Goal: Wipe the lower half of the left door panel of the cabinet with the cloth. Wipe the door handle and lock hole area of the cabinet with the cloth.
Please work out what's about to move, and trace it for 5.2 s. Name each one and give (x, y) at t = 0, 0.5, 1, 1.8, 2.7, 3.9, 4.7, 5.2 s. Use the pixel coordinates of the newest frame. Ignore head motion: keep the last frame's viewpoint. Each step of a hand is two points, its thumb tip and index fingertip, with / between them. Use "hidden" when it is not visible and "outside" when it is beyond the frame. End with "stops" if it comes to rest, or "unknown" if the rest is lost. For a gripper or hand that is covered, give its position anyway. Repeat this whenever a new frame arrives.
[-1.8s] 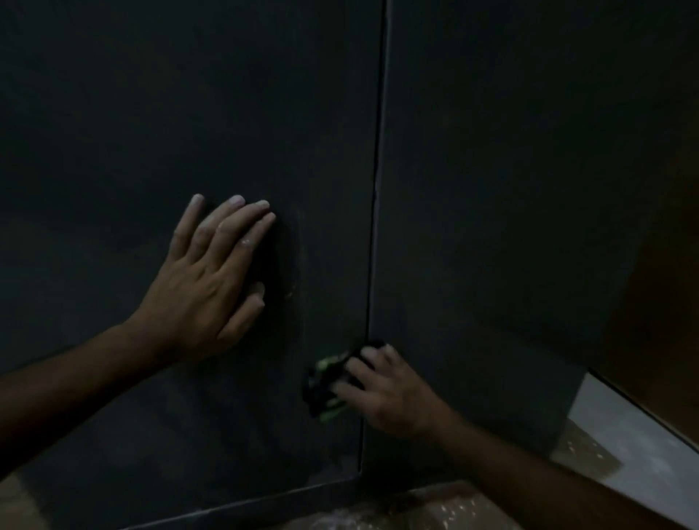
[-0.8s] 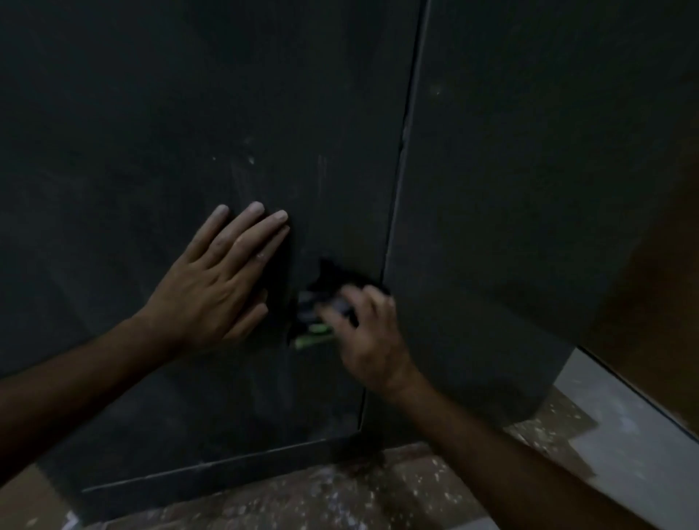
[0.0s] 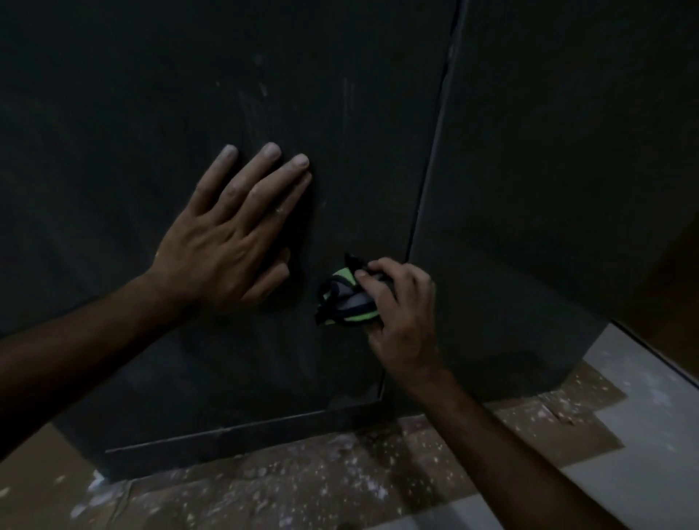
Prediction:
green and gray cloth with black trim: (349, 295) (350, 358) (329, 417) (269, 426) (180, 448) hidden hidden (194, 384)
left hand: (295, 246)/(295, 162) (295, 245)/(295, 163) (293, 244)/(294, 160) (281, 246)/(292, 162) (148, 260)/(145, 178) (113, 278)/(91, 196) (110, 280)/(92, 195) (147, 352)/(135, 322)
right hand: (368, 297)/(365, 266) (375, 352)/(359, 326) (319, 440)/(342, 399) (262, 445)/(274, 407) (177, 459)/(200, 437) unknown

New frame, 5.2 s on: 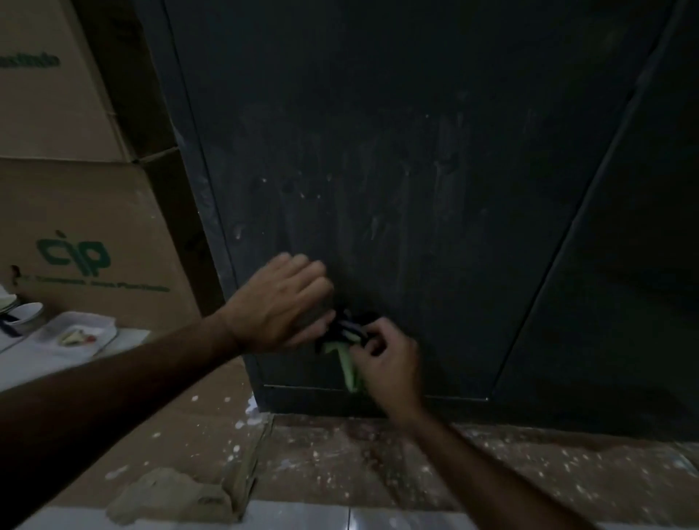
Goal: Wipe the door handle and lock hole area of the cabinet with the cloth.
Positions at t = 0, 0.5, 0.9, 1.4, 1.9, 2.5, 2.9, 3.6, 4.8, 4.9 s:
green and gray cloth with black trim: (347, 344) (339, 308) (216, 356) (254, 327) (344, 278) (384, 336) (428, 328) (460, 144) (417, 168) (378, 60)
left hand: (334, 311)/(325, 288) (355, 293)/(370, 305) (235, 360)/(235, 374) (271, 328)/(256, 338) (351, 291)/(304, 264) (384, 356)/(395, 309) (423, 343)/(445, 299) (460, 172)/(486, 137) (401, 171)/(431, 145) (369, 90)/(377, 38)
right hand: (350, 350)/(360, 342) (393, 318)/(374, 303) (452, 298)/(446, 296) (470, 297)/(469, 297) (497, 276)/(505, 223) (497, 273)/(505, 223) (541, 259)/(525, 218) (546, 258)/(524, 221) (563, 229)/(573, 175) (550, 232)/(561, 180)

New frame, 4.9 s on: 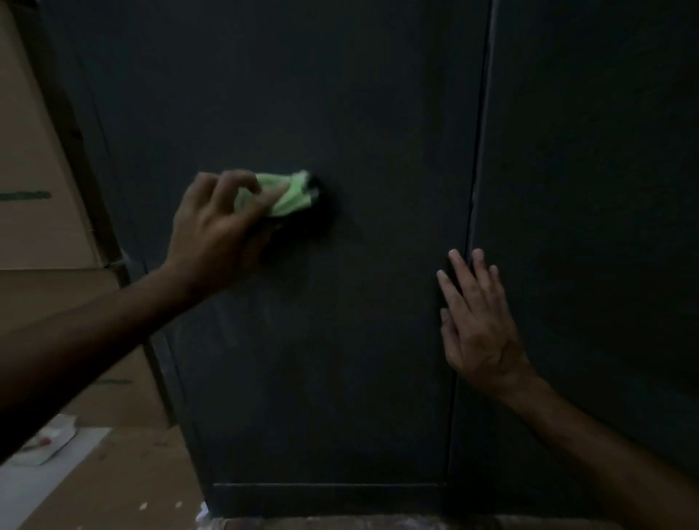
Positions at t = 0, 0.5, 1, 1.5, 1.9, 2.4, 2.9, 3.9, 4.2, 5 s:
green and gray cloth with black trim: (276, 196) (242, 174) (186, 212) (148, 221) (143, 239) (169, 314) (190, 352) (299, 214) (337, 362) (348, 354)
left hand: (271, 216)/(274, 181) (244, 202)/(232, 179) (183, 233)/(170, 209) (150, 249)/(133, 229) (139, 265)/(128, 238) (152, 339)/(150, 309) (177, 376)/(179, 346) (296, 240)/(282, 214) (315, 381)/(325, 351) (321, 307)/(332, 319)
right hand: (447, 312)/(445, 269) (431, 314)/(442, 265) (421, 316)/(439, 265) (421, 315)/(439, 263) (419, 316)/(438, 263) (418, 319)/(436, 264) (417, 318)/(437, 264) (422, 321)/(438, 265) (419, 327)/(431, 271) (385, 332)/(360, 307)

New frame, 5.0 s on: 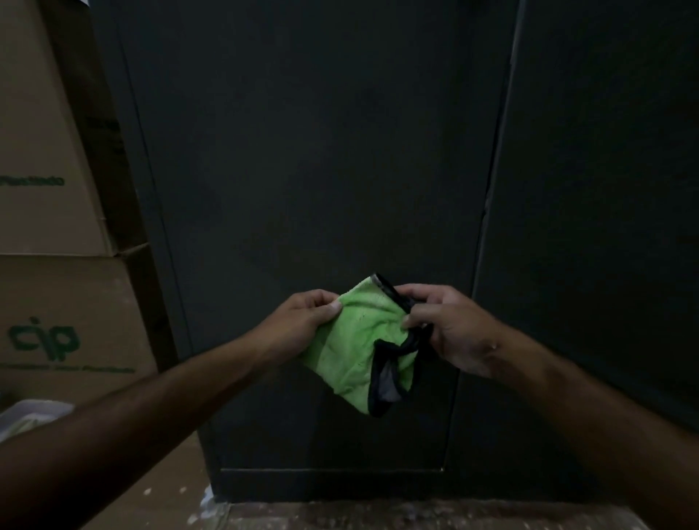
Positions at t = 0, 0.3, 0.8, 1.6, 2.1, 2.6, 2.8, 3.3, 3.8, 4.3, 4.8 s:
green and gray cloth with black trim: (366, 344) (386, 346) (353, 333) (491, 22) outside (328, 16) outside outside outside (505, 73) (505, 86)
left hand: (340, 300)/(350, 311) (359, 309)/(357, 288) (337, 328)/(358, 312) (332, 23)/outside (224, 21)/outside outside outside outside outside outside outside
right hand: (402, 325)/(378, 301) (400, 288)/(380, 277) (360, 314)/(358, 288) (484, 64)/(515, 29) (317, 12)/outside (326, 87)/(320, 44) outside outside outside (490, 105)/(502, 71) (492, 121)/(502, 87)

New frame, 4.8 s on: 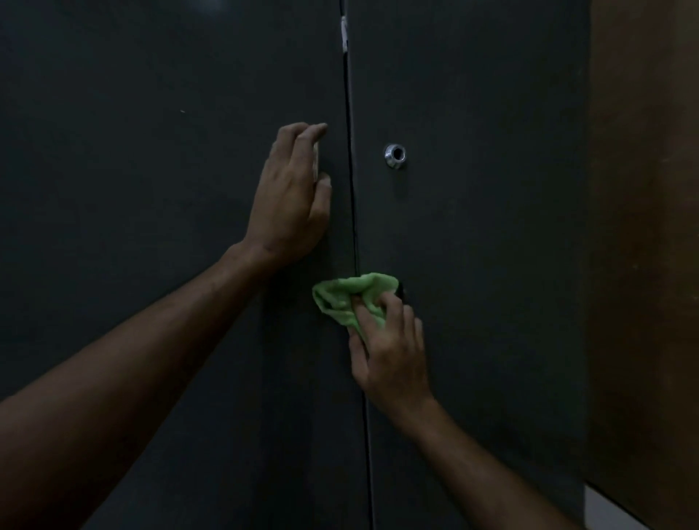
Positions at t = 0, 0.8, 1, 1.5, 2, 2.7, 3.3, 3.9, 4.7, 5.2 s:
green and gray cloth with black trim: (358, 301) outside outside (597, 32) (604, 39) outside outside outside outside outside
left hand: (322, 177)/(318, 130) outside outside outside outside outside outside outside outside outside
right hand: (353, 330)/(356, 299) outside outside (574, 35)/(578, 59) (576, 41)/(580, 62) outside outside outside outside outside

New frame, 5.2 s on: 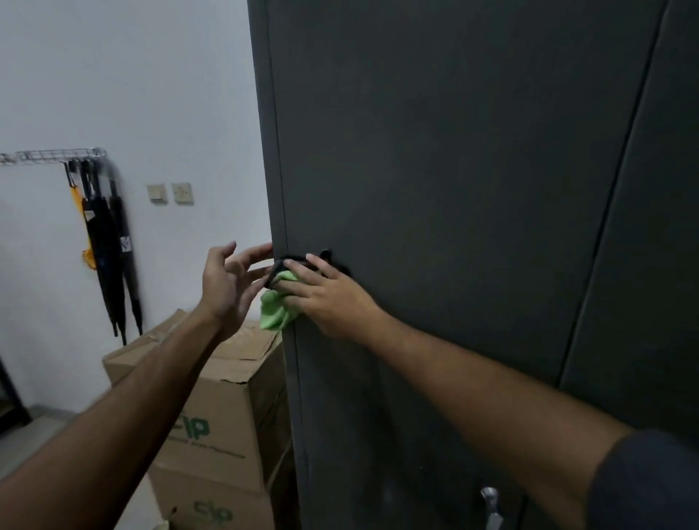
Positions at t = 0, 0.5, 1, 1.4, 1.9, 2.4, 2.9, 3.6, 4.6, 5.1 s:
green and gray cloth with black trim: (291, 292) (280, 336) (283, 387) (291, 403) (304, 349) (273, 17) outside outside outside outside
left hand: (236, 245)/(276, 250) (246, 261)/(280, 248) (255, 272)/(280, 248) (253, 272)/(278, 248) (241, 238)/(280, 248) (224, 101)/(268, 130) (214, 73)/(272, 113) outside/(263, 22) (562, 57)/outside (553, 55)/outside
right hand: (317, 307)/(288, 294) (299, 352)/(281, 340) (297, 405)/(287, 392) (312, 427)/(292, 404) (332, 363)/(312, 355) (293, 58)/(270, 26) (351, 61)/(358, 5) outside outside outside

